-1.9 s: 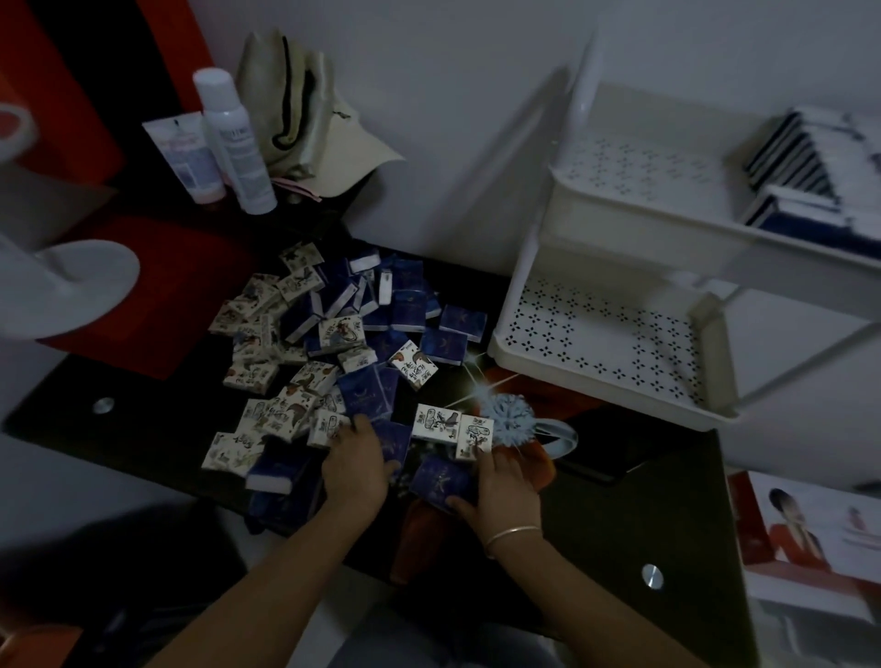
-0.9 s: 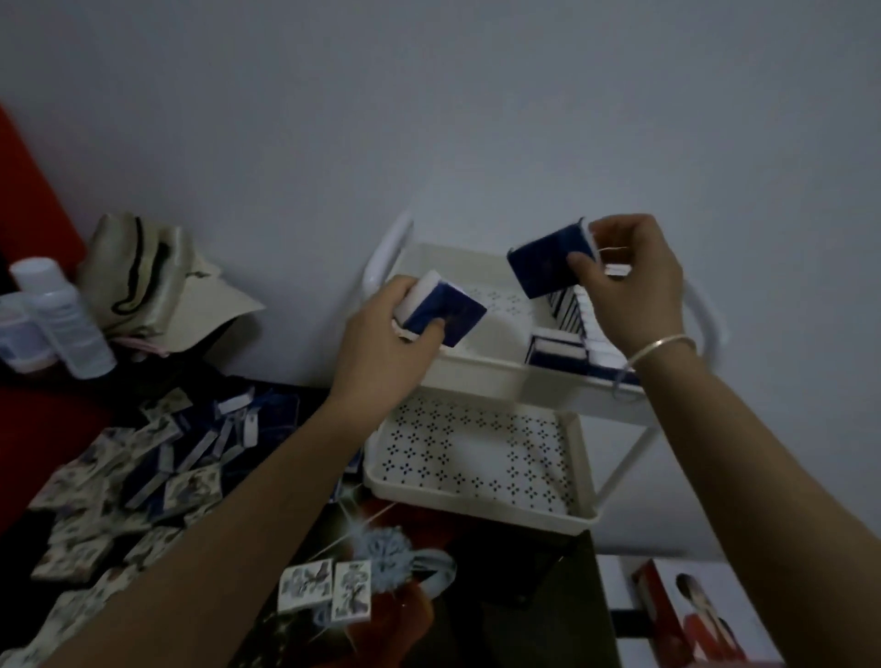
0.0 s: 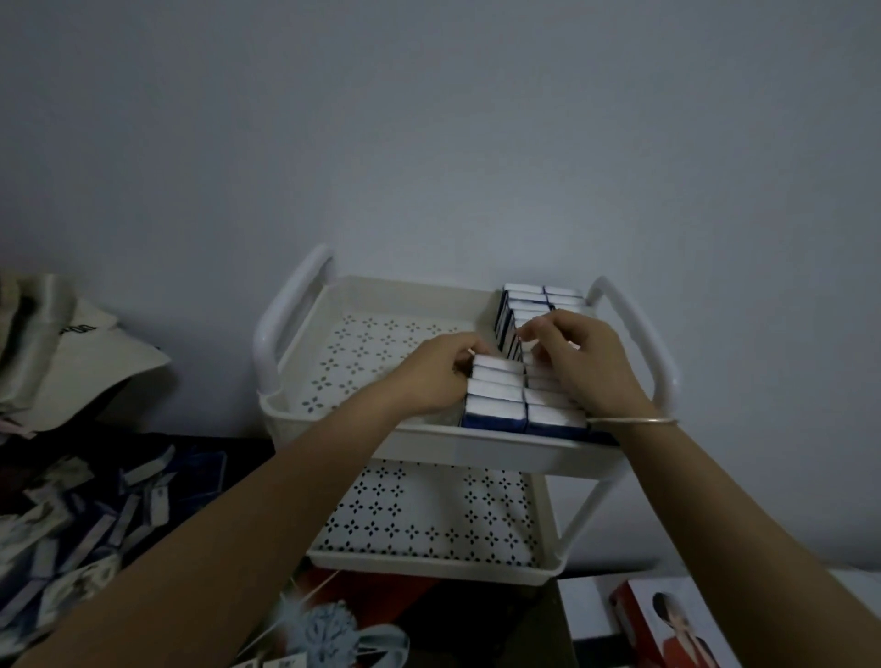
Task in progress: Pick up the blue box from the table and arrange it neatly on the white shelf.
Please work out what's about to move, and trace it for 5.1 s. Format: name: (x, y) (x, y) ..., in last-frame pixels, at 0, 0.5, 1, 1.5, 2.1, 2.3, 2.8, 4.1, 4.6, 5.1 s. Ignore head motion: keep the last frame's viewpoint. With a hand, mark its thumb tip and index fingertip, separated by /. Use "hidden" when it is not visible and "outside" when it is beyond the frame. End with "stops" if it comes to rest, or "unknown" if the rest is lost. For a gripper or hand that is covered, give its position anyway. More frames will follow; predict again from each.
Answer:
blue tissue pack: hidden hidden hidden outside outside outside (195, 592) (468, 337) (494, 338) (494, 337)
blue tissue pack: outside outside outside outside outside (143, 659) (279, 527) (490, 348) stops
left hand: (474, 377)/(493, 366) (393, 348)/(432, 329) outside outside outside outside (163, 506)/(190, 567) (458, 335)/(465, 323) (482, 324)/(494, 340) (298, 339)/(327, 362)
right hand: (535, 318)/(517, 333) (469, 332)/(459, 343) outside outside/(139, 656) outside outside/(176, 627) (283, 529)/(290, 469) (516, 336)/(494, 336) (545, 325)/(523, 309) (357, 471)/(317, 479)

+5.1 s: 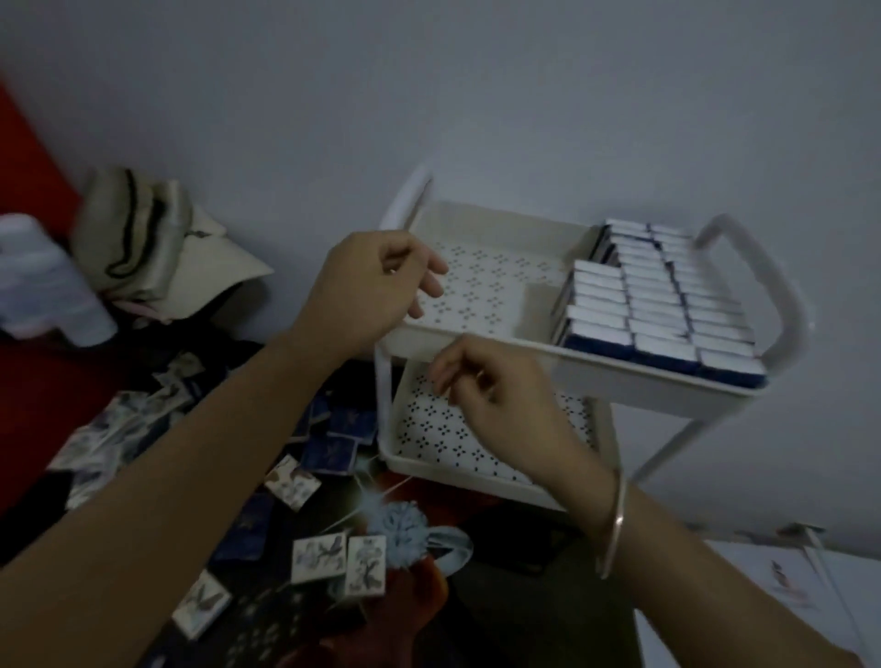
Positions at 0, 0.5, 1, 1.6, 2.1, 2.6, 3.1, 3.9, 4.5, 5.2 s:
blue tissue pack: (329, 455) (329, 455) (320, 441) (290, 410) (198, 337) (470, 190) (595, 257) stops
blue tissue pack: (352, 424) (352, 424) (342, 420) (328, 385) (279, 394) (545, 288) (694, 248) (582, 253) hidden hidden
left hand: (419, 246)/(442, 272) (302, 462)/(303, 465) (323, 453)/(317, 432) (286, 411)/(281, 392) (210, 330)/(193, 305) (478, 194)/(458, 154) (575, 260)/(594, 258) (562, 269)/(531, 246) (481, 226)/(492, 225) (218, 528)/(194, 545)
right hand: (464, 377)/(430, 377) (348, 485)/(356, 450) (339, 441)/(354, 400) (322, 402)/(341, 389) (261, 408)/(290, 330) (543, 305)/(557, 241) (700, 257)/(747, 206) (601, 249)/(585, 244) (521, 222)/(497, 216) (295, 502)/(287, 494)

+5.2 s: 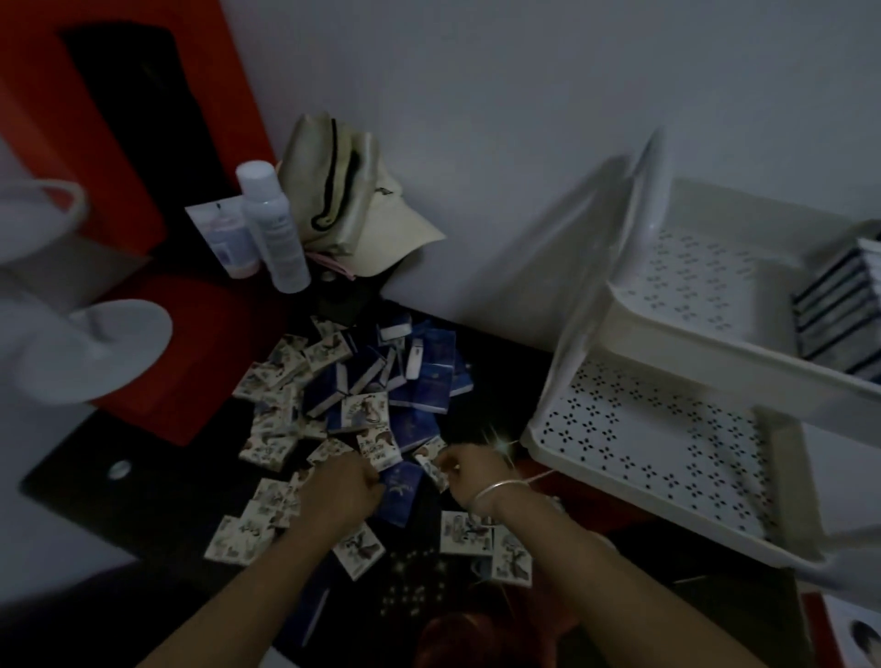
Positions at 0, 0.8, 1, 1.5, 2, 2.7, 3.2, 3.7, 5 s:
blue tissue pack: (398, 492) (391, 464) (392, 459) (436, 355) (851, 153) outside (862, 253) (880, 240) (880, 240)
blue tissue pack: (413, 427) (433, 442) (436, 441) (468, 388) outside outside outside outside hidden
left hand: (378, 481)/(363, 494) (393, 468)/(385, 466) (392, 467)/(388, 456) (418, 360)/(419, 318) (817, 147)/(815, 106) outside (853, 244)/(805, 236) (818, 224)/(831, 227) (403, 363)/(417, 365)
right hand: (449, 473)/(437, 462) (445, 436)/(462, 420) (435, 440)/(465, 430) (462, 396)/(473, 364) (828, 296)/(876, 248) outside outside outside/(847, 206) (438, 385)/(467, 389)

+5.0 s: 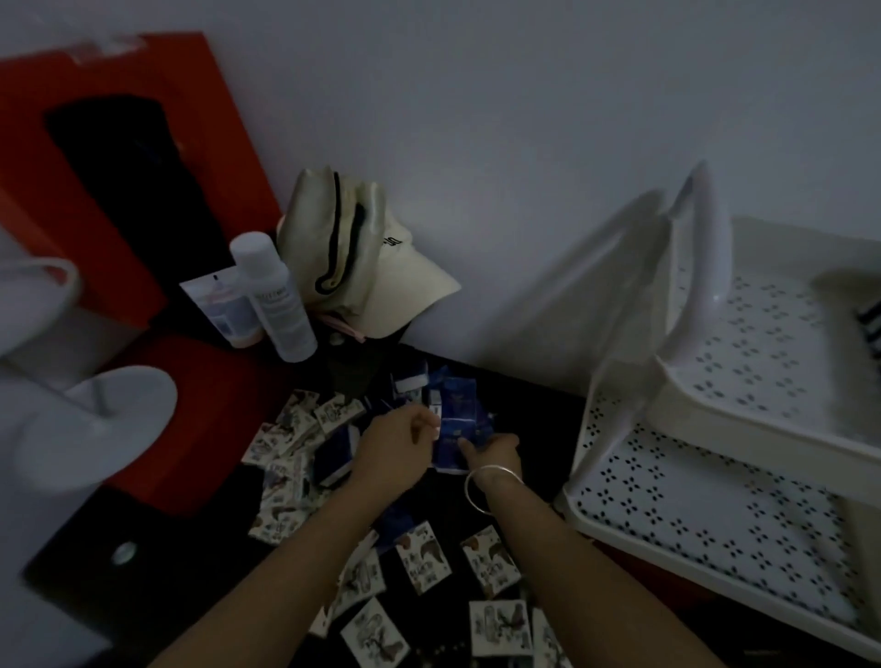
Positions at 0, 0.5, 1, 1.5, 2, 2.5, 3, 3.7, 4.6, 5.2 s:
blue tissue pack: (434, 408) (434, 411) (435, 441) (486, 447) (737, 398) (850, 288) (820, 285) outside outside outside
blue tissue pack: (452, 449) (475, 460) (485, 479) (596, 478) outside outside outside outside stops
left hand: (420, 428)/(436, 431) (437, 407)/(424, 381) (414, 443)/(438, 432) (469, 438)/(536, 460) (738, 374)/(745, 392) (862, 282)/(837, 301) (834, 313)/(820, 292) outside outside outside
right hand: (460, 442)/(491, 444) (478, 469)/(501, 437) (484, 472)/(474, 445) (624, 467)/(599, 450) outside outside outside outside outside outside

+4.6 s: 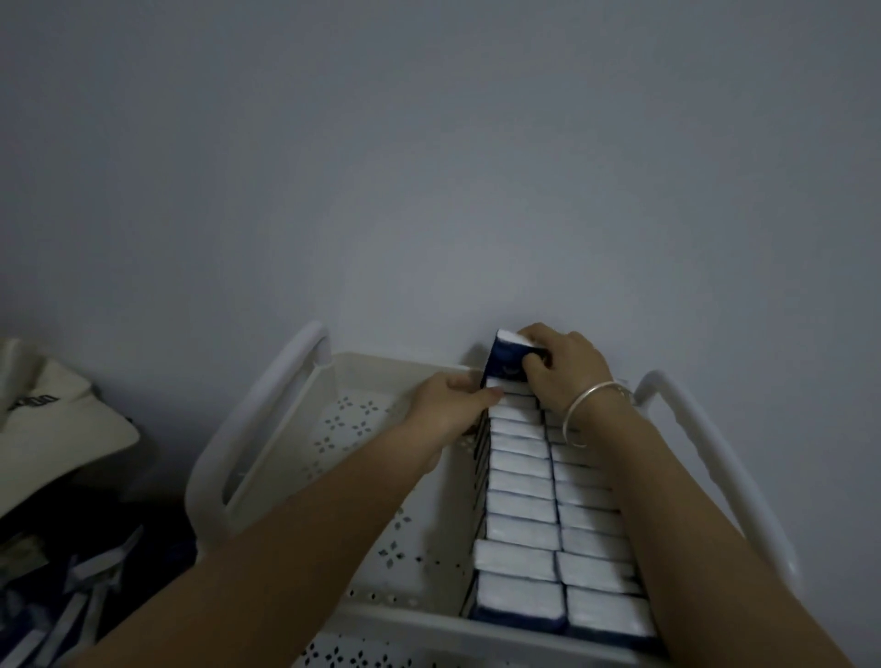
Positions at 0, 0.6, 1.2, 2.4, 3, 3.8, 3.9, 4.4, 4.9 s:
blue tissue pack: (515, 357) (498, 369) hidden hidden hidden hidden hidden hidden hidden
blue tissue pack: hidden hidden hidden outside outside outside (7, 642) (334, 507) (438, 549)
blue tissue pack: hidden hidden hidden hidden outside (151, 620) (234, 559) (428, 566) (429, 583)
left hand: (503, 387)/(498, 388) (501, 371)/(506, 398) (72, 622)/(108, 663) outside outside outside (17, 627)/outside (339, 491)/(356, 433) (432, 508)/(459, 513)
right hand: (530, 353)/(516, 335) (499, 366)/(498, 368) (260, 640)/outside outside outside (186, 623)/(232, 502) (269, 549)/(338, 448) (429, 554)/(420, 520) (533, 522)/(489, 495)

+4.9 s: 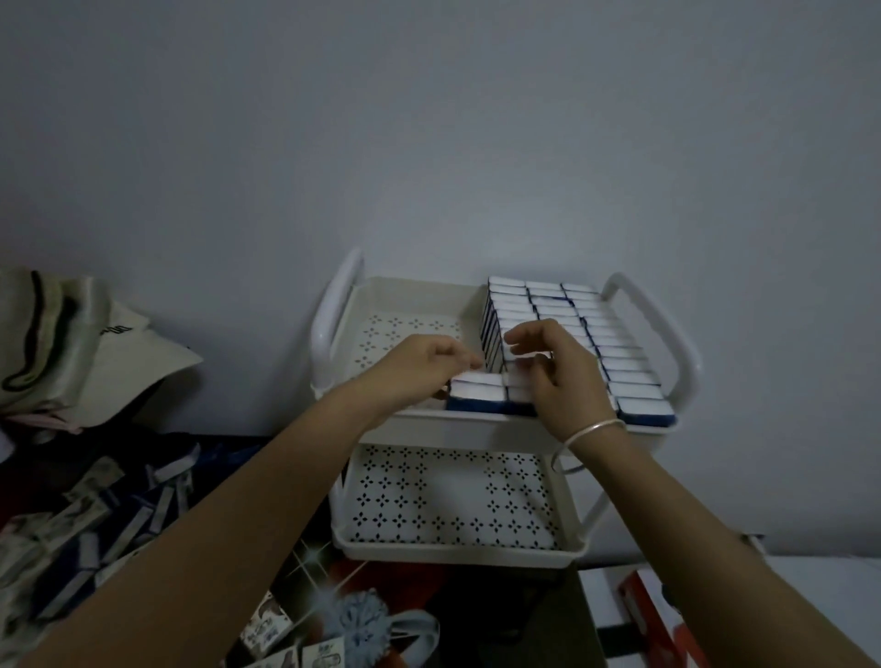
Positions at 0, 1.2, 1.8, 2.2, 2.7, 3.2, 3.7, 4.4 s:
blue tissue pack: (215, 527) (215, 527) (224, 528) (220, 540) (119, 512) (297, 396) (421, 320) (477, 353)
blue tissue pack: (248, 470) (248, 470) (242, 468) (254, 497) (186, 469) (454, 304) (467, 355) (478, 364)
left hand: (468, 359)/(486, 363) (157, 538)/(176, 532) (219, 546)/(212, 513) (228, 549)/(206, 533) (87, 467)/(147, 469) (264, 361)/(330, 358) (410, 302)/(410, 295) (444, 370)/(474, 354)
right hand: (538, 357)/(509, 340) (261, 544)/(253, 493) (239, 494)/(252, 474) (257, 516)/(276, 491) (179, 487)/(187, 408) (450, 307)/(484, 273) (463, 356)/(464, 336) (515, 339)/(494, 323)

